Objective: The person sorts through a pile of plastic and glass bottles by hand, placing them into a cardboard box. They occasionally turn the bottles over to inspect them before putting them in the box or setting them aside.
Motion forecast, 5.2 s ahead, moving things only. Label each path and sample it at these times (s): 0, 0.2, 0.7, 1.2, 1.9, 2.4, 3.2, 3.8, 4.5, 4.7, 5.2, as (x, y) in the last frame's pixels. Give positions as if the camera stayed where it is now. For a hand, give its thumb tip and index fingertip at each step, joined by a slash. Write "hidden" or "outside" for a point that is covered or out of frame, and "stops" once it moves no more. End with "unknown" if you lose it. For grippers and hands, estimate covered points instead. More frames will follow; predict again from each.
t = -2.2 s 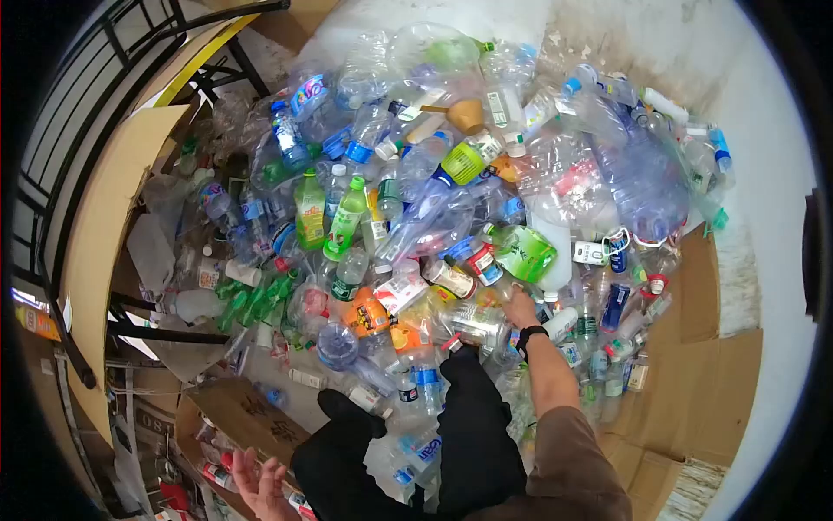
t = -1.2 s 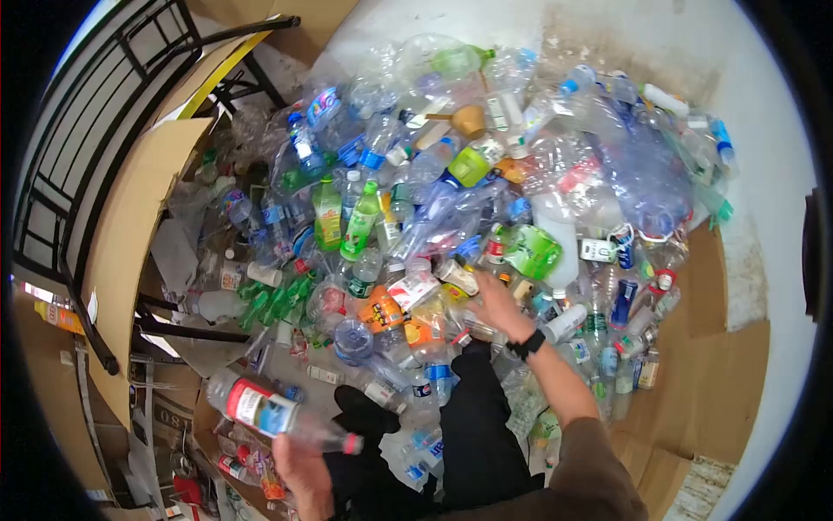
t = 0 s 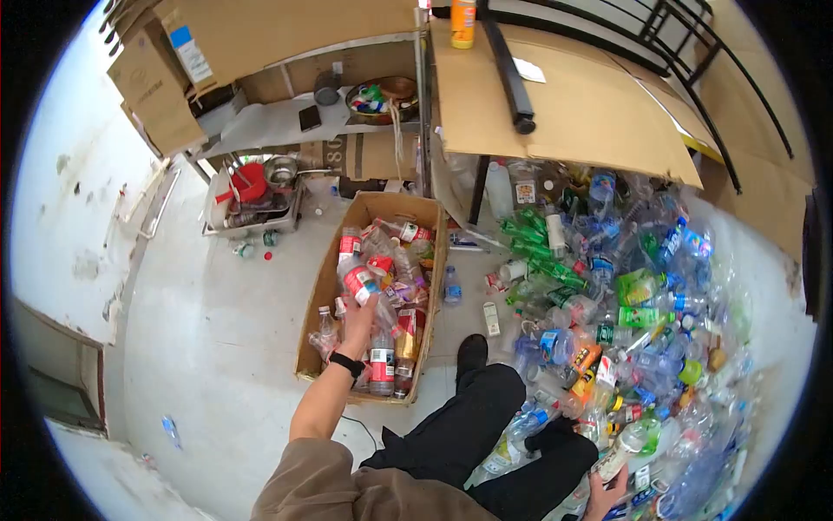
large clear bottle with red and blue label: (361, 283) (374, 245) (405, 236) (401, 244) stops
clear bottle with cream label: (618, 456) (616, 442) (613, 433) (602, 425) (509, 345) (385, 224) hidden hidden hidden hidden hidden
large clear bottle with red and white label: (630, 412) (630, 412) (630, 412) (630, 412) (630, 412) (630, 412) (630, 412) (633, 413) (632, 424) (641, 439) (658, 377)
clear bottle with yellow cap: (597, 429) (597, 429) (597, 429) (597, 429) (597, 429) (597, 429) (597, 429) (597, 429) (597, 429) (603, 426) (622, 419)
left hand: (374, 298)/(373, 301) (380, 261)/(367, 254) (400, 256)/(384, 230) (402, 261)/(389, 244) (502, 400)/(506, 350) (399, 236)/(403, 236) (554, 300)/(553, 280) (613, 403)/(624, 391) (608, 401)/(624, 388) (609, 409)/(634, 390) (636, 398)/(647, 370)
right hand: (596, 475)/(621, 458) (590, 462)/(620, 445) (589, 455)/(620, 443) (577, 455)/(606, 435) (506, 383)/(524, 334) (492, 411)/(505, 383) (606, 437)/(610, 425) (619, 412)/(621, 413) (621, 422)/(636, 423) (626, 439)/(640, 438) (618, 429)/(631, 414)

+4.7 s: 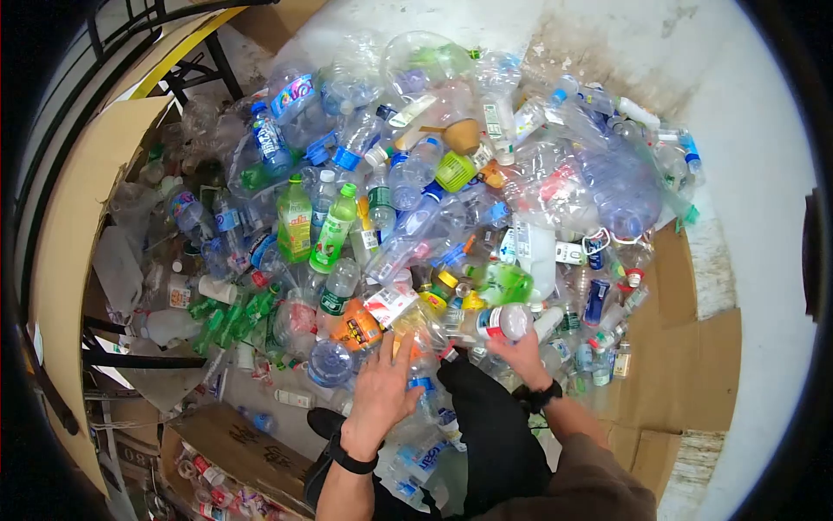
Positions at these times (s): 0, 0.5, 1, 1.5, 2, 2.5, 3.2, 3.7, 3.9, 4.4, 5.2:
large clear bottle with red and white label: (501, 322) (385, 332) (299, 316) (291, 309) (269, 309) (240, 318) (241, 319) outside outside outside outside
large clear bottle with white label and red handle: (393, 305) (393, 305) (393, 305) (393, 305) (393, 305) (409, 309) (492, 327) (461, 427) outside outside outside
left hand: (414, 389)/(405, 339) (408, 369)/(374, 327) (335, 334)/(295, 316) (327, 334)/(285, 316) (310, 326)/(272, 317) (280, 331)/(247, 322) (276, 336)/(225, 327) outside outside outside outside
right hand: (487, 342)/(502, 308) (460, 365)/(453, 321) (476, 345)/(483, 302) (499, 260)/(514, 229) (456, 321)/(461, 283) (453, 345)/(455, 307) (554, 377)/(545, 353) (543, 492)/(530, 448) outside outside outside

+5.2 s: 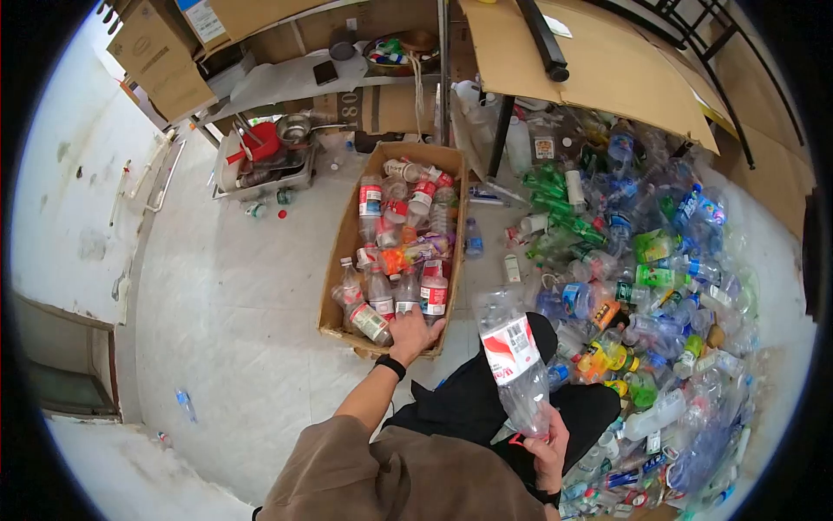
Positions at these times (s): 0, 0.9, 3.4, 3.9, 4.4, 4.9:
large clear bottle with white label and red handle: (512, 356) (383, 244) (362, 223) (362, 223) hidden hidden
open cardboard box: (397, 251) (397, 251) (375, 234) (463, 236) (645, 244) (807, 260)
left hand: (443, 323)/(415, 314) (363, 266)/(352, 250) (393, 348)/(410, 342) unknown
right hand: (529, 442)/(539, 401) (465, 407)/(469, 377) (316, 413)/(317, 408) unknown

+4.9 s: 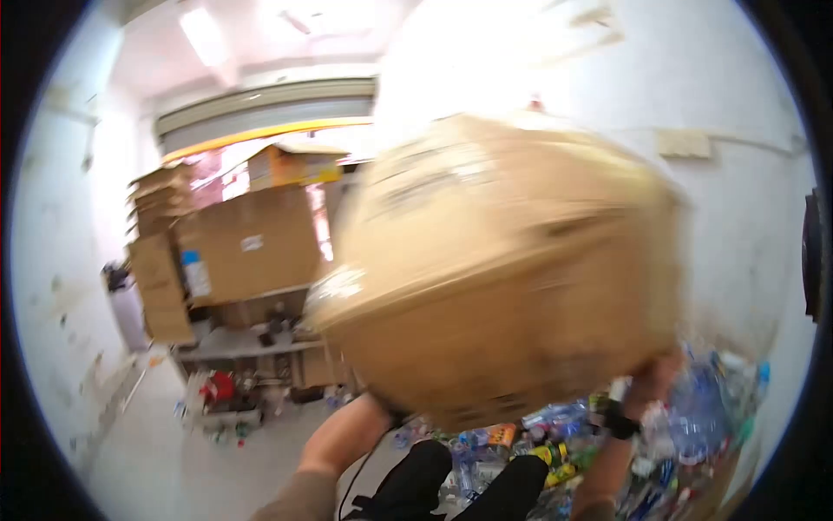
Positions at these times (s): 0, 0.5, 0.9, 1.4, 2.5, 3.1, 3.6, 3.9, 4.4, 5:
open cardboard box: (501, 274) (710, 349) (696, 351) (702, 349) (686, 327) (681, 310) (661, 302) (654, 288) (543, 198) (273, 308)
left hand: (452, 298)/(485, 303) (704, 419)/(718, 388) (682, 433)/(705, 400) (686, 420)/(705, 392) (675, 422)/(695, 383) (662, 414)/(681, 370) (645, 394)/(659, 370) (617, 394)/(632, 370) (474, 387)/(480, 344) (249, 435)/(224, 420)
right hand: (636, 365)/(646, 349) (675, 363)/(683, 362) (658, 359)/(667, 358) (652, 359)/(661, 357) (646, 365)/(656, 361) (640, 366)/(651, 361) (636, 366)/(648, 360) (635, 367)/(646, 360) (605, 331)/(609, 324) (286, 294)/(284, 270)

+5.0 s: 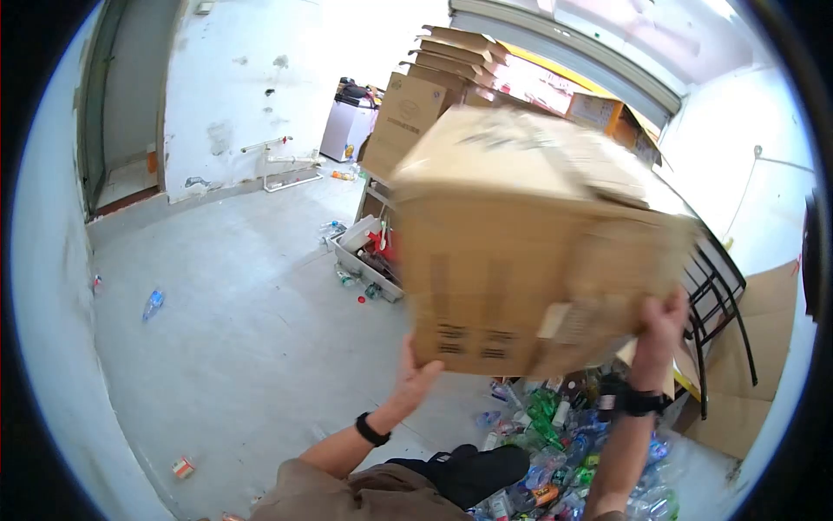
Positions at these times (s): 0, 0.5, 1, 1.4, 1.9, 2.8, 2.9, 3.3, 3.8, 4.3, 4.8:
open cardboard box: (534, 247) (420, 381) (425, 376) (426, 384) (439, 390) (446, 374) stops
small water bottle with light blue label: hidden hidden hidden hidden hidden hidden hidden hidden hidden (428, 500) (510, 499)
small water bottle with blue label and white cap: hidden hidden hidden hidden hidden (470, 509) (470, 509) (470, 509) (470, 509) outside outside
left hand: (441, 366)/(426, 328) (367, 432)/(376, 437) (383, 413)/(384, 419) (369, 427)/(374, 417) (375, 406)/(379, 405) (573, 450)/(583, 447) (572, 477)/(577, 478) (476, 515)/(470, 512) (448, 507)/(441, 501) (418, 501)/(406, 500) (496, 503)/(491, 506)
right hand: (642, 300)/(651, 272) (413, 417)/(413, 404) (434, 444)/(430, 441) (458, 465)/(461, 455) (473, 481)/(476, 467) outside outside outside (515, 500)/(521, 499) (483, 519)/outside outside/(498, 520)

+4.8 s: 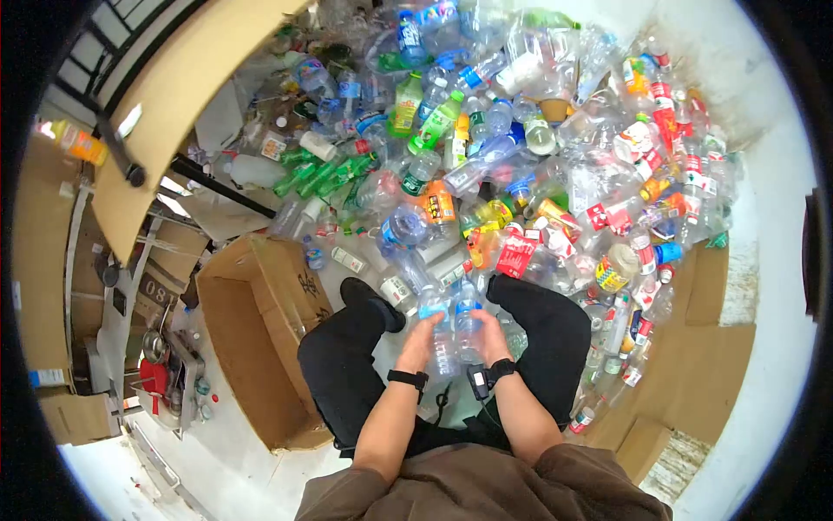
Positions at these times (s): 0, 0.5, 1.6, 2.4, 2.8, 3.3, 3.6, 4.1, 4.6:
small water bottle with light blue label: (436, 319) (243, 408) (343, 393) (341, 398) stops
small water bottle with blue label and white cap: (469, 317) (286, 359) (314, 323) (255, 396) (300, 381) (327, 381) stops
left hand: (439, 316)/(442, 313) (255, 400)/(251, 371) (342, 397)/(342, 394) (246, 406)/(256, 389) (293, 379)/(300, 382) (327, 375)/(323, 374) (237, 407)/(249, 398) (375, 449)/(388, 459) (385, 451)/(383, 454)
right hand: (474, 312)/(467, 311) (278, 378)/(270, 345) (313, 326)/(323, 305) (262, 414)/(252, 378) (337, 370)/(321, 355) (341, 343)/(340, 323) (349, 348)/(349, 325) (352, 392)/(335, 354) (406, 385)/(402, 362)

